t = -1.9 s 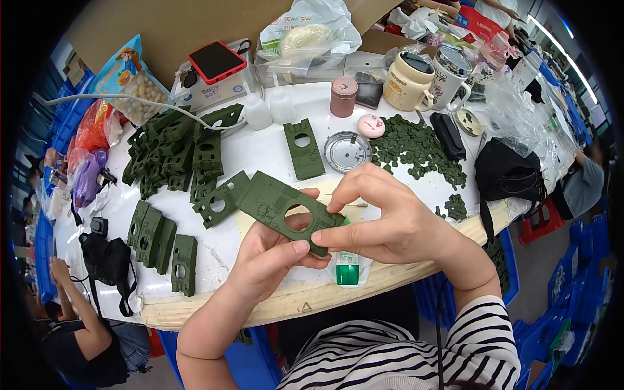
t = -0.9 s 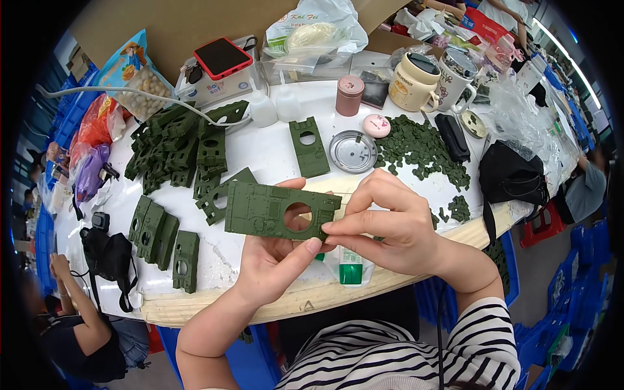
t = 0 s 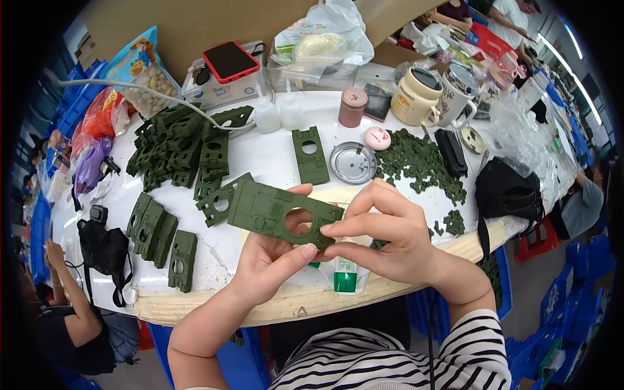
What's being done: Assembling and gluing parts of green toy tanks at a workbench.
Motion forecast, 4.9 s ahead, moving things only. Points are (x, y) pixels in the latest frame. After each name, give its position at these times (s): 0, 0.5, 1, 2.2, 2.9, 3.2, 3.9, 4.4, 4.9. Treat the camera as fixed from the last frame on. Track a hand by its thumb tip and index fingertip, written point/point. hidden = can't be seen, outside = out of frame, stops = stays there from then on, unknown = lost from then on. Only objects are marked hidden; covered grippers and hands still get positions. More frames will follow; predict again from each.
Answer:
green toy tank hull: (286, 215) (304, 208) (311, 212) (313, 213) (330, 199) (326, 206) (318, 238) (170, 263) (167, 270)
left hand: (313, 246)/(306, 187) (317, 248)/(323, 200) (322, 249)/(329, 203) (325, 248)/(331, 204) (242, 296)/(273, 230) outside (343, 286)/(295, 228) (184, 286)/(150, 252) (194, 290)/(170, 260)
right hand: (338, 250)/(334, 230) (343, 243)/(333, 183) (342, 249)/(329, 182) (341, 245)/(328, 182) (350, 208)/(338, 192) (351, 214)/(336, 195) (329, 264)/(315, 224) (327, 263)/(319, 244) (328, 260)/(322, 246)

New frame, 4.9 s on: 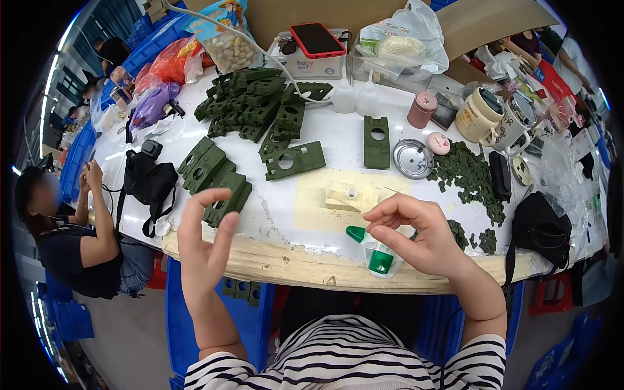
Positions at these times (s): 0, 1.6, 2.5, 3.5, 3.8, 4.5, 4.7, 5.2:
green toy tank hull: (294, 161) (294, 161) (304, 160) (348, 158) (358, 164) (370, 178) (368, 179) (373, 195)
white and green glue bottle: (384, 255) (384, 255) (384, 255) (384, 255) (382, 254) (534, 197) (553, 188) (485, 184)
right hand: (374, 233)/(372, 220) (369, 235)/(367, 227) (383, 224)/(384, 203) (407, 245)/(403, 212) (396, 257)/(373, 244) (517, 215)/(512, 194) (557, 204)/(529, 179) (471, 202)/(465, 173)

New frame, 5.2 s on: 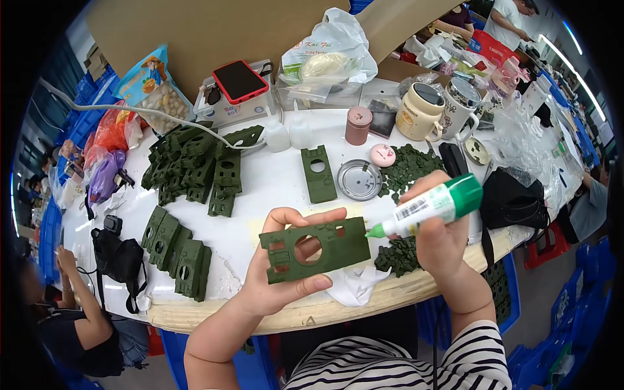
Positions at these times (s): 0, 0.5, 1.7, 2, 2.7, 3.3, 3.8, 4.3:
white and green glue bottle: (431, 207) (402, 210) (406, 207) (402, 211) (401, 212) stops
left hand: (327, 282)/(305, 224) (336, 279)/(325, 221) (340, 281)/(329, 222) stops
right hand: (419, 228)/(410, 194) (394, 228)/(382, 202) (401, 223)/(383, 197) (398, 228)/(381, 201) (395, 229)/(381, 203) (396, 231)/(380, 206) stops

